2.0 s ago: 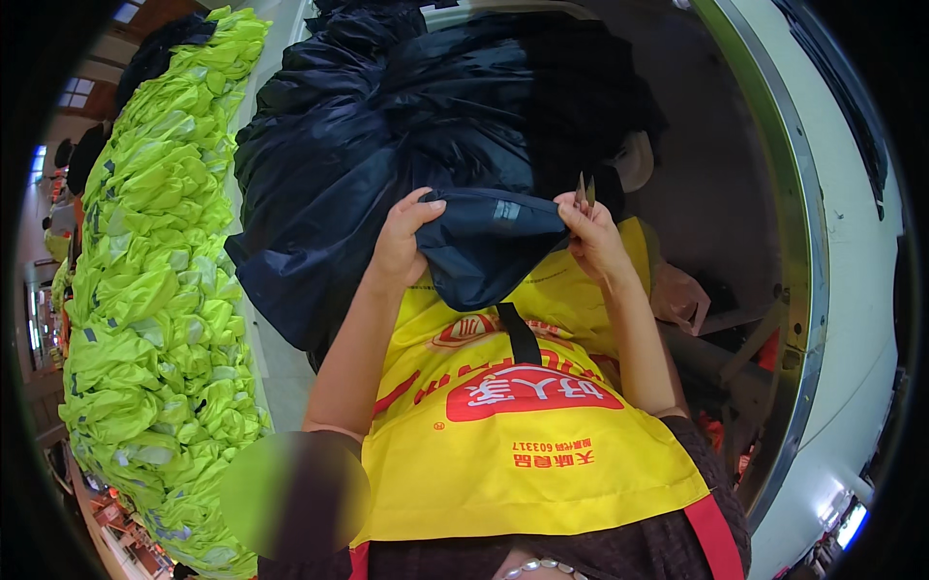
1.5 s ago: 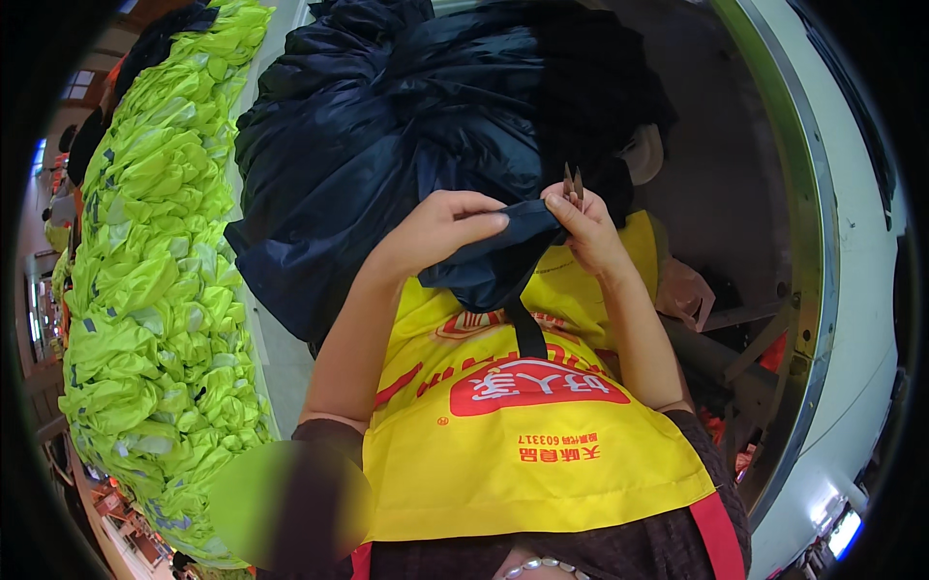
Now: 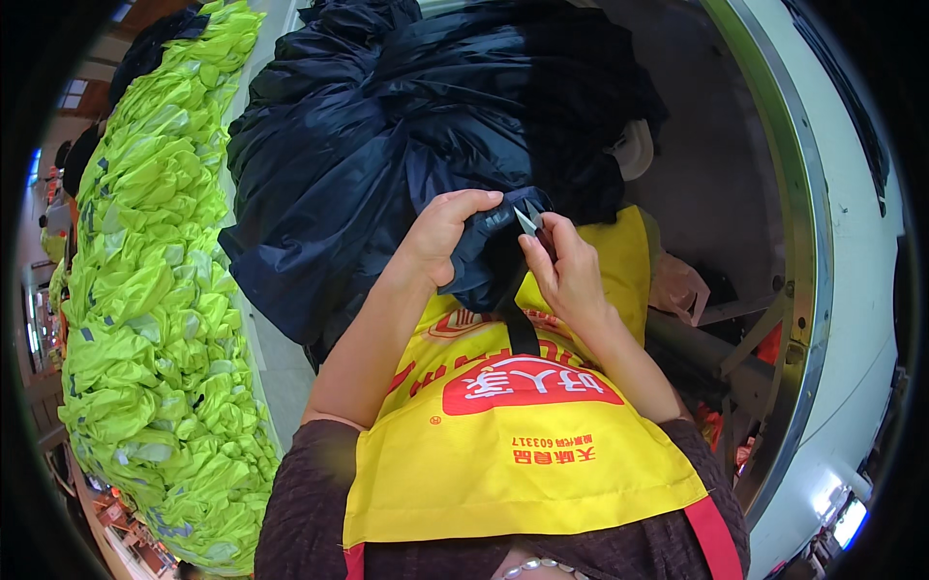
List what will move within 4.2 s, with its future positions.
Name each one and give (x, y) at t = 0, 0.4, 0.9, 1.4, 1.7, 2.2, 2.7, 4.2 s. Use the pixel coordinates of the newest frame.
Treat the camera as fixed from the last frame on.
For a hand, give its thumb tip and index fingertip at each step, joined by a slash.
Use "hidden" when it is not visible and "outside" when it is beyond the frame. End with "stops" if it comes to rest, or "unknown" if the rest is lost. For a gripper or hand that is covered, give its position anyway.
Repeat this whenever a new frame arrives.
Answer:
metal thread snips: (533, 225) (526, 221) (530, 212) (586, 186) (604, 184) (636, 182) (668, 180) hidden
navy blue garment: (483, 244) (481, 243) (485, 244) (295, 211) (321, 234) (345, 206) (318, 195) hidden
navy blue garment: hidden hidden hidden hidden (529, 176) (541, 177) (530, 171) (471, 232)
left hand: (494, 193)/(505, 202) (493, 190)/(504, 198) (500, 196)/(512, 202) (224, 213)/(231, 208) (276, 262)/(280, 261) (393, 251)/(388, 215) (316, 255)/(319, 231) (393, 234)/(404, 222)
right hand: (525, 242)/(538, 225) (521, 238)/(535, 217) (527, 228)/(534, 216) (573, 192)/(565, 198) (611, 185)/(622, 188) (628, 185)/(640, 173) (640, 176)/(653, 157) (557, 261)/(550, 221)

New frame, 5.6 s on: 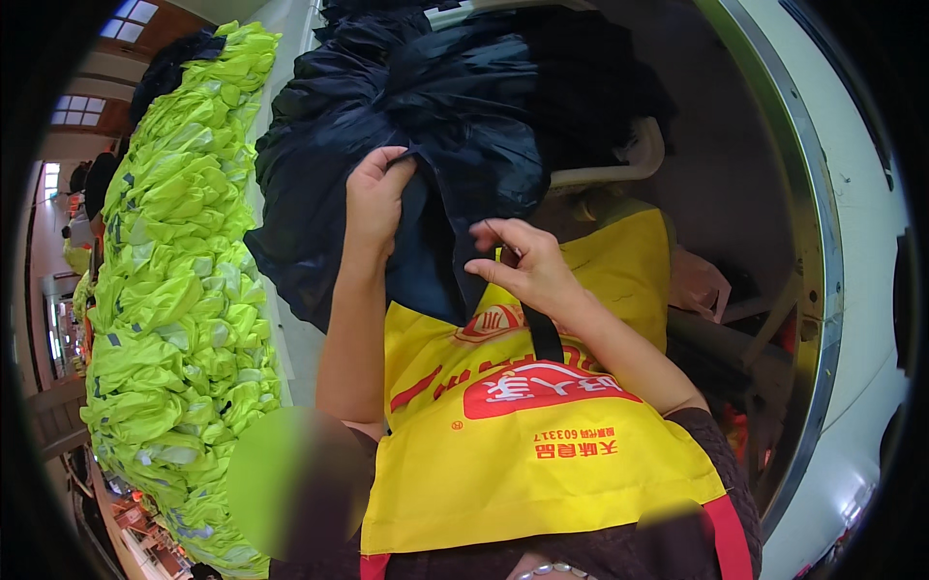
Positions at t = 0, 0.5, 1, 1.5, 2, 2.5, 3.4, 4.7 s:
metal thread snips: hidden (504, 280) (520, 286) (483, 360) (549, 303) (564, 315) (560, 314) (586, 213)
navy blue garment: (450, 210) (434, 225) (444, 245) (455, 243) (471, 233) (494, 229) stops
left hand: (411, 159)/(416, 153) (373, 179)/(381, 168) (393, 257)/(378, 245) (480, 302)/(487, 292) (509, 288)/(514, 283) (534, 283)/(545, 263) (534, 275)/(540, 275) (345, 345)/(344, 326)
right hand: (474, 268)/(476, 232) (484, 319)/(485, 314) (492, 313)/(494, 314) (480, 368)/(472, 357) (554, 307)/(532, 312) (572, 297)/(540, 312) (563, 293)/(539, 310) (561, 240)/(563, 217)

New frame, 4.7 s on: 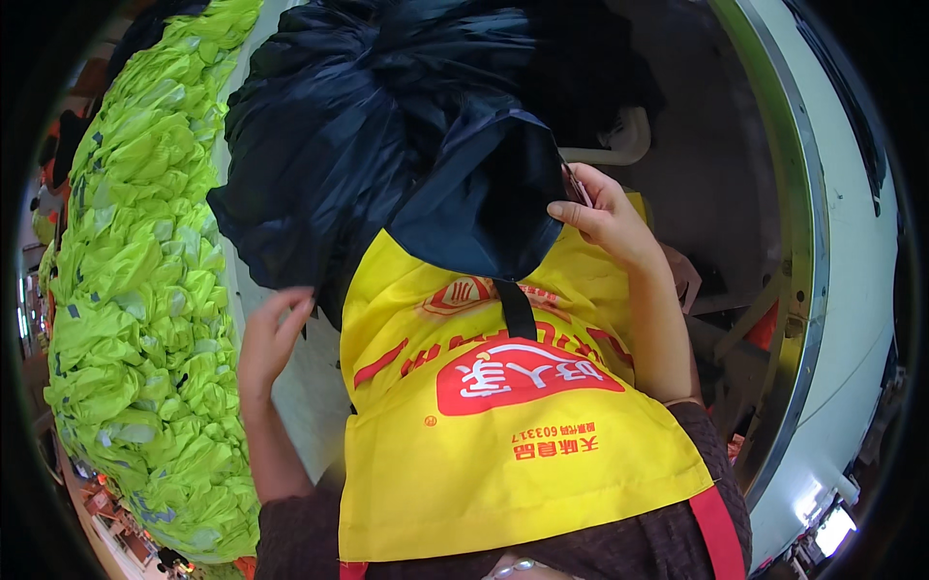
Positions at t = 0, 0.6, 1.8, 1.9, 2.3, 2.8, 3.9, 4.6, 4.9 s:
metal thread snips: (578, 188) (566, 236) (561, 205) (557, 206) (593, 200) (552, 226) (609, 189) (552, 161) (566, 164)
navy blue garment: (482, 188) (508, 210) (504, 224) (504, 228) (512, 229) (502, 227) (345, 163) (299, 206) hidden
navy blue garment: hidden hidden hidden hidden hidden hidden (483, 135) (471, 140) (500, 105)
left hand: (309, 314)/(308, 293) (534, 140)/(527, 142) (525, 192)/(531, 201) (527, 194)/(533, 202) (535, 196)/(535, 207) (528, 188)/(528, 201) (311, 229)/(310, 218) (285, 305)/(288, 312) (334, 173)/(332, 155)
right hand: (551, 213)/(553, 190) (535, 241)/(547, 212) (542, 215)/(552, 205) (544, 216)/(555, 209) (575, 213)/(571, 217) (552, 242)/(562, 225) (594, 190)/(583, 194) (524, 158)/(531, 162) (483, 128)/(489, 120)

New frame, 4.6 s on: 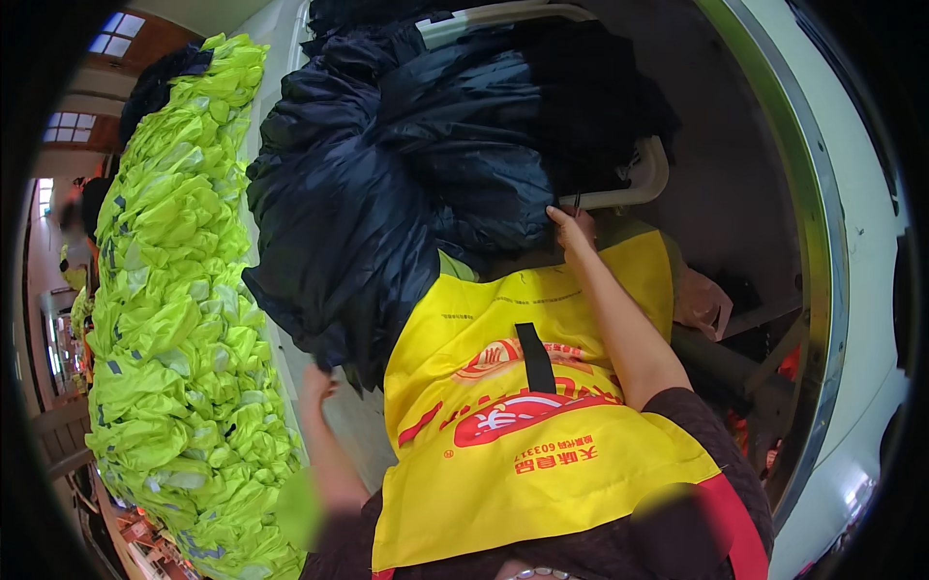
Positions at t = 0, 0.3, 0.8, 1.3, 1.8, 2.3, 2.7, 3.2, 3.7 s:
metal thread snips: (576, 207) (589, 214) (619, 230) (665, 258) (647, 282) (625, 310) (599, 265) (575, 298) (568, 315)
navy blue garment: (493, 196) (515, 167) (536, 224) (549, 257) (545, 280) (525, 293) (523, 292) (524, 300) (521, 303)
left hand: (329, 363)/(333, 369) (361, 262)/(357, 243) (460, 214)/(484, 208) (463, 269)/(425, 249) (529, 316)/(529, 319) (482, 277)/(489, 289) (513, 282)/(492, 281) (527, 289)/(500, 279) (516, 283)/(497, 281)
right hand: (548, 208)/(556, 211) (501, 198)/(506, 186) (623, 251)/(625, 237) (633, 254)/(645, 263) (606, 272)/(602, 268) (585, 314)/(595, 277) (568, 280)/(574, 262) (559, 299)/(563, 289) (576, 329)/(572, 294)

